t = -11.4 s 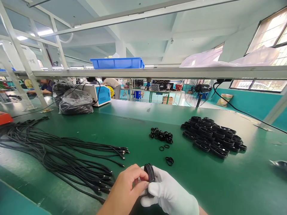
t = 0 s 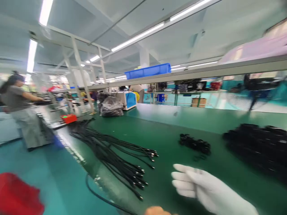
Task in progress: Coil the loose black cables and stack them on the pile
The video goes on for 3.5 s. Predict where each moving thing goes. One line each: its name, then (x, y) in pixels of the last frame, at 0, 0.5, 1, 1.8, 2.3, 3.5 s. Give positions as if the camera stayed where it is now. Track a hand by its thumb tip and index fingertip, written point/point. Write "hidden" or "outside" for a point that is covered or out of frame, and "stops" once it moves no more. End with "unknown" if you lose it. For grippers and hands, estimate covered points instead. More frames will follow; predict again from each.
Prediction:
black cable: (105, 200) (188, 186) (193, 177) (194, 173) (183, 193) (178, 193)
right hand: (193, 172)/(181, 168) (191, 195)/(168, 182) (192, 164)/(179, 158) (197, 160)/(185, 153) (183, 197)/(166, 191) (171, 187)/(164, 190)

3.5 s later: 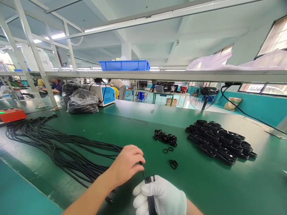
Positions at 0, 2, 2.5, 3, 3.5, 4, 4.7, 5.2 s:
black cable: (150, 192) (164, 204) (151, 205) (151, 184) (150, 184) (152, 189) (161, 176) (167, 169)
black rubber band: (173, 164) (173, 164) (173, 164) (173, 164) (173, 164) (173, 164) (175, 161) (154, 162)
left hand: (143, 167)/(145, 169) (153, 199)/(166, 195) (144, 192)/(157, 196) (142, 180)/(150, 177) (146, 182)/(146, 180) (142, 184)/(151, 184) (170, 159)/(171, 161) (154, 162)/(151, 165)

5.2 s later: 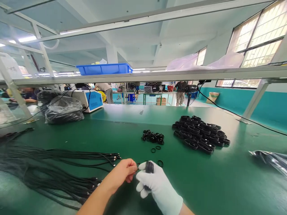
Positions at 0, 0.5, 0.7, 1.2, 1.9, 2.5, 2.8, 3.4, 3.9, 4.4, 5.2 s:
black cable: (149, 170) (144, 176) (141, 181) (136, 188) (141, 190) (142, 185) (135, 192) (133, 182) (133, 184) (132, 190) (133, 188)
black rubber band: (138, 165) (133, 184) (133, 192) (138, 204) (140, 203) (136, 194) (134, 189) hidden hidden hidden (134, 183)
left hand: (138, 165)/(135, 169) (132, 183)/(131, 187) (127, 195)/(128, 198) (134, 209)/(140, 185) (129, 207)/outside (131, 181)/(132, 171) (131, 178)/(138, 170) (132, 173)/(129, 179) (134, 186)/(130, 188) (124, 186)/(133, 182) (126, 182)/(133, 170)
right hand: (137, 178)/(139, 169) (140, 184)/(140, 177) (138, 187)/(137, 180) (129, 209)/(134, 169) outside/(132, 191) (141, 202)/(130, 176) (140, 189)/(124, 188) (127, 190)/(127, 175) (127, 204)/(130, 186) outside/(124, 189) (136, 185)/(120, 202)

